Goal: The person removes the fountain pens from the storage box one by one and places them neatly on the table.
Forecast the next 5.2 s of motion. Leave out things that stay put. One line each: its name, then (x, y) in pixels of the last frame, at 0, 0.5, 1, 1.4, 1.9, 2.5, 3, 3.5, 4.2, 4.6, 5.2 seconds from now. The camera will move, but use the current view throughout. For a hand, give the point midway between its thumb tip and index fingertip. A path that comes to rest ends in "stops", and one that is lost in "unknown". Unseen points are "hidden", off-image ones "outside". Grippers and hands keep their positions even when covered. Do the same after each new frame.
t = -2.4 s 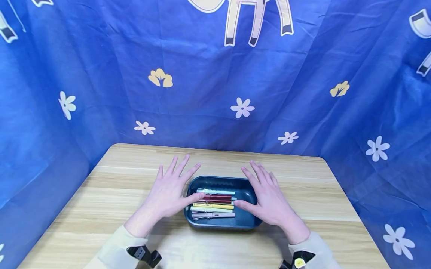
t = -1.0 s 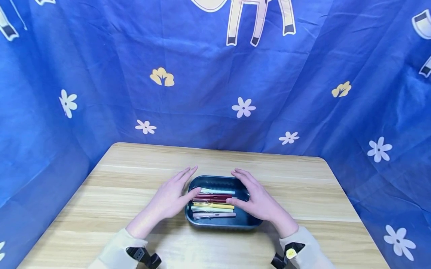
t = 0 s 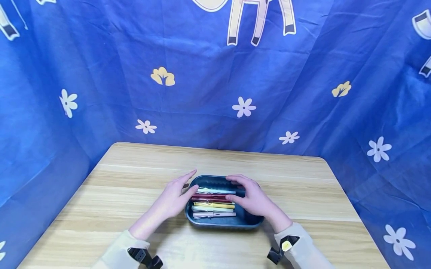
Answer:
dark red fountain pen: (213, 196) (213, 196) (213, 196) (213, 196) (213, 196) (213, 196) (213, 194) (213, 192) (212, 189) (213, 188) (216, 187)

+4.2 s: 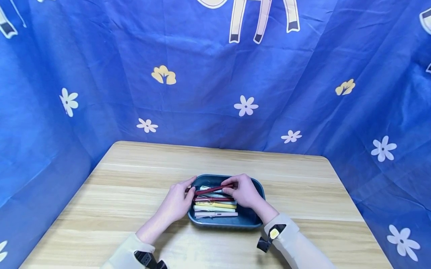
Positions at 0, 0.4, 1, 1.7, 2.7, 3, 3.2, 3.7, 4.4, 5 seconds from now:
dark red fountain pen: (214, 189) (215, 188) (218, 187) (231, 181) (267, 173) (277, 174) (282, 176) (289, 180) (286, 185) (284, 187)
right hand: (210, 189) (211, 188) (214, 187) (229, 180) (266, 173) (275, 174) (280, 177) (286, 182) (281, 186) (279, 188)

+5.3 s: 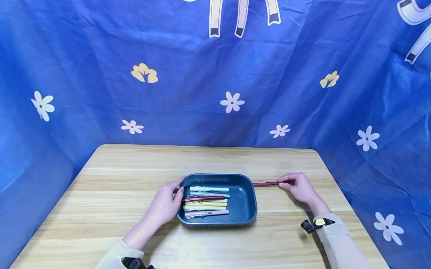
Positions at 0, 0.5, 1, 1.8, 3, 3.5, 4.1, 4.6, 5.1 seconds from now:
dark red fountain pen: (271, 183) (271, 183) (272, 186) (263, 178) stops
right hand: (268, 184) (268, 184) (268, 183) (265, 176) (245, 170) (236, 172) (223, 174) (213, 179) (206, 183)

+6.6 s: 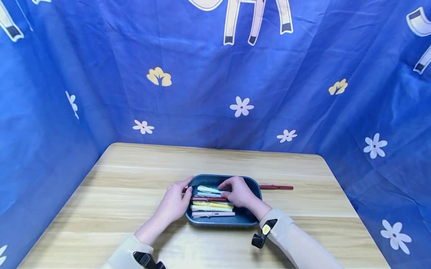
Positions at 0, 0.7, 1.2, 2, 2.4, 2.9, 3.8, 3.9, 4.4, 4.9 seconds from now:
pale mint fountain pen: (215, 191) (216, 190) (217, 187) (220, 186) (222, 185) (230, 181) (253, 177) (256, 176) (268, 176) (277, 179)
right hand: (208, 192) (207, 190) (209, 188) (213, 187) (216, 185) (225, 181) (250, 176) (253, 176) (265, 176) (275, 178)

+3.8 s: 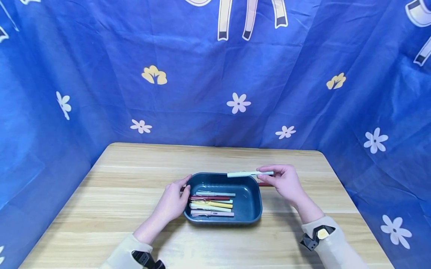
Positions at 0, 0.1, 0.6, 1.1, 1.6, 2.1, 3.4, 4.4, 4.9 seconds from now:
pale mint fountain pen: (251, 174) (254, 173) (268, 174) (278, 175) (285, 180) (285, 187) (285, 190) (284, 190) (278, 192)
right hand: (247, 174) (250, 174) (263, 173) (273, 176) (278, 181) (278, 188) (275, 192) stops

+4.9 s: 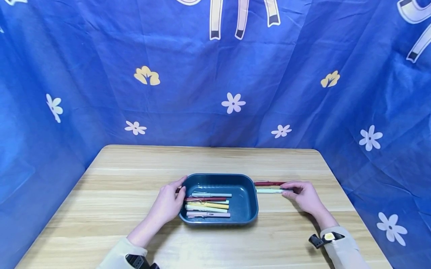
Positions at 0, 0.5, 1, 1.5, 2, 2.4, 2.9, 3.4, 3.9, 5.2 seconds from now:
right hand: (271, 191) (271, 183) (253, 180) (236, 179) (222, 182) (216, 183) (209, 188) (205, 193) stops

